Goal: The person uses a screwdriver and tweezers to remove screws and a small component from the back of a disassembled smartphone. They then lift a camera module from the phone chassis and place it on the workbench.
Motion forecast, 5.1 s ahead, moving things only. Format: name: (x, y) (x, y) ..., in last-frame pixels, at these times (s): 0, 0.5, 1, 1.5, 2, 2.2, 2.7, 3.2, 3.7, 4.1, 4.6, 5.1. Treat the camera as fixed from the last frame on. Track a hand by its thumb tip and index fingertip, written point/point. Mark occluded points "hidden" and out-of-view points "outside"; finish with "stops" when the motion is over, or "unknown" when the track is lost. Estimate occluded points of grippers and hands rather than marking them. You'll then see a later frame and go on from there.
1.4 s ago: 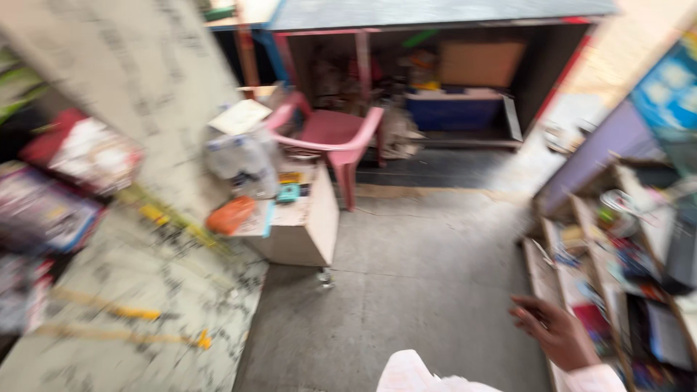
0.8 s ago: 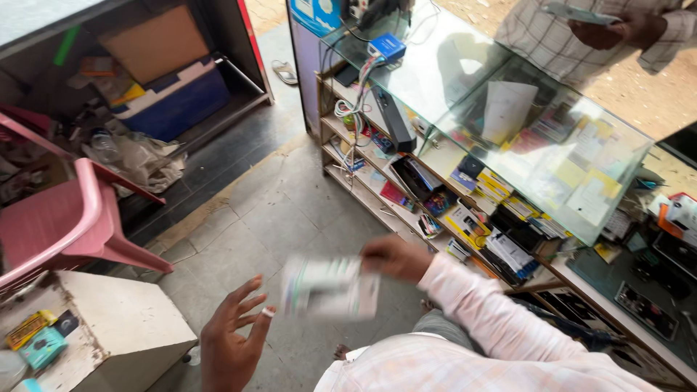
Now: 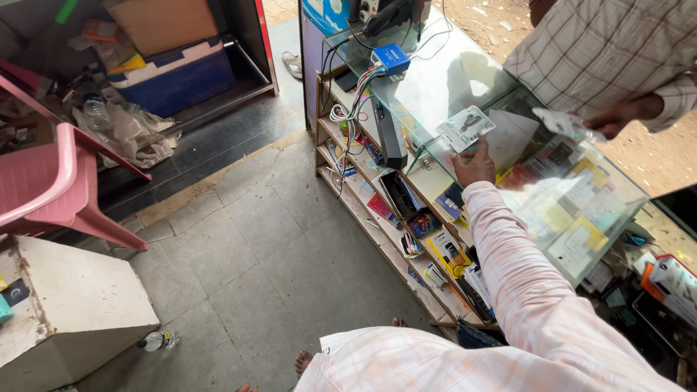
right hand: (444, 139)/(478, 114) (436, 187)/(451, 164) (443, 243)/(444, 233) (476, 277)/(473, 269) (554, 357)/(554, 349) outside (538, 212)/(570, 177) (535, 331)/(537, 314) outside outside outside outside

